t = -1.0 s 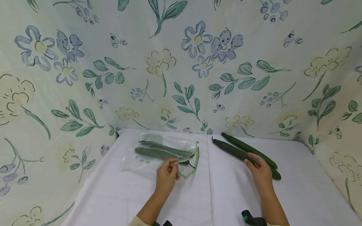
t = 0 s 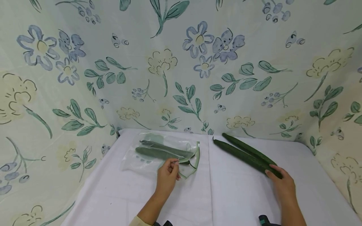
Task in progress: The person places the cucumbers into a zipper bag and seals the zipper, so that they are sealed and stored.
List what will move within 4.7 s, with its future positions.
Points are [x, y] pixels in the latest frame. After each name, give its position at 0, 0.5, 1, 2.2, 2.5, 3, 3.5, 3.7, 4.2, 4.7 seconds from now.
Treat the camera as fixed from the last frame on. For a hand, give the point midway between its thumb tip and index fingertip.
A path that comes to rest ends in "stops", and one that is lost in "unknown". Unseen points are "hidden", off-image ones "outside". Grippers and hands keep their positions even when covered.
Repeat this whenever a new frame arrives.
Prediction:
long green cucumber: [247, 158] [247, 159] [247, 159] [243, 156] [242, 155] [243, 160] [243, 168] [240, 171] [229, 173] [221, 173]
right hand: [274, 166] [273, 168] [272, 168] [269, 165] [268, 164] [270, 168] [271, 174] [267, 176] [255, 177] [247, 176]

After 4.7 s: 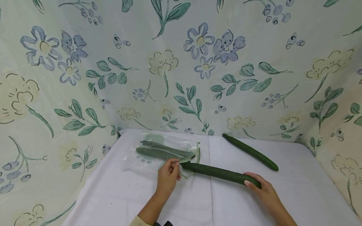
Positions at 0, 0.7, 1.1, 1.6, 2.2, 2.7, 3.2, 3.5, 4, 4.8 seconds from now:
long green cucumber: [221, 173] [214, 171] [209, 170] [200, 167] [192, 165] [190, 167] [184, 166] [184, 166] [184, 167] [172, 161]
right hand: [247, 176] [241, 174] [237, 173] [228, 170] [218, 168] [215, 170] [207, 169] [208, 171] [208, 172] [202, 166]

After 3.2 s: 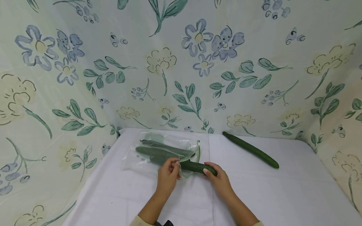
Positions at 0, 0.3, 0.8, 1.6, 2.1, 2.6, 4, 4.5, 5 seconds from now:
long green cucumber: [184, 165] [184, 165] [184, 165] [172, 160] [170, 160] [162, 160] [158, 161] stops
right hand: [207, 167] [209, 169] [208, 170] [202, 164] [200, 166] [193, 166] [197, 164] [208, 158] [225, 151]

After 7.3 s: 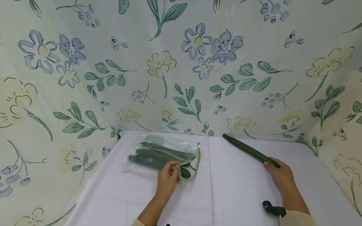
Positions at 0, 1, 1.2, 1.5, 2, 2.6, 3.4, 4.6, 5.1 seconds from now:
long green cucumber: [252, 151] [254, 151] [257, 152] [253, 154] [246, 159] [236, 168] [219, 174] [202, 178] [195, 178]
right hand: [273, 160] [278, 159] [281, 160] [276, 161] [268, 166] [259, 174] [243, 176] [224, 180] [218, 178]

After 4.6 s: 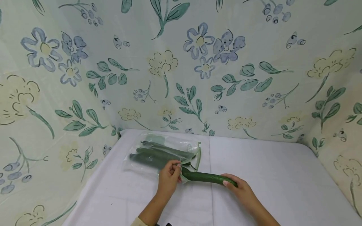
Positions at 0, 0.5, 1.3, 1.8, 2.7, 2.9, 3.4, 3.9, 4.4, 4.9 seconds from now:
long green cucumber: [203, 177] [196, 177] [194, 179] [186, 176] [181, 176] [180, 176] [172, 174] [173, 174] [170, 173] [162, 171]
right hand: [225, 179] [218, 177] [221, 184] [210, 181] [211, 181] [209, 181] [203, 180] [205, 182] [202, 181] [196, 179]

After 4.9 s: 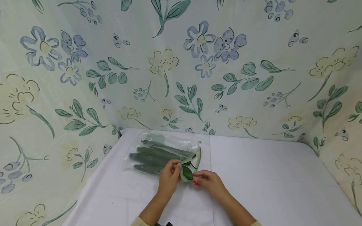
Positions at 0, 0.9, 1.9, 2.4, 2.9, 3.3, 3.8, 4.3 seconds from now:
clear zipper bag with green print: [163, 156] [163, 157] [168, 160] [175, 161] [182, 150] [197, 141] [205, 140] [205, 142]
left hand: [184, 164] [182, 162] [179, 152] [176, 142] [168, 117] [170, 108] [182, 116] [186, 118]
right hand: [196, 178] [195, 175] [200, 160] [203, 160] [219, 144] [237, 113] [245, 106] [243, 107]

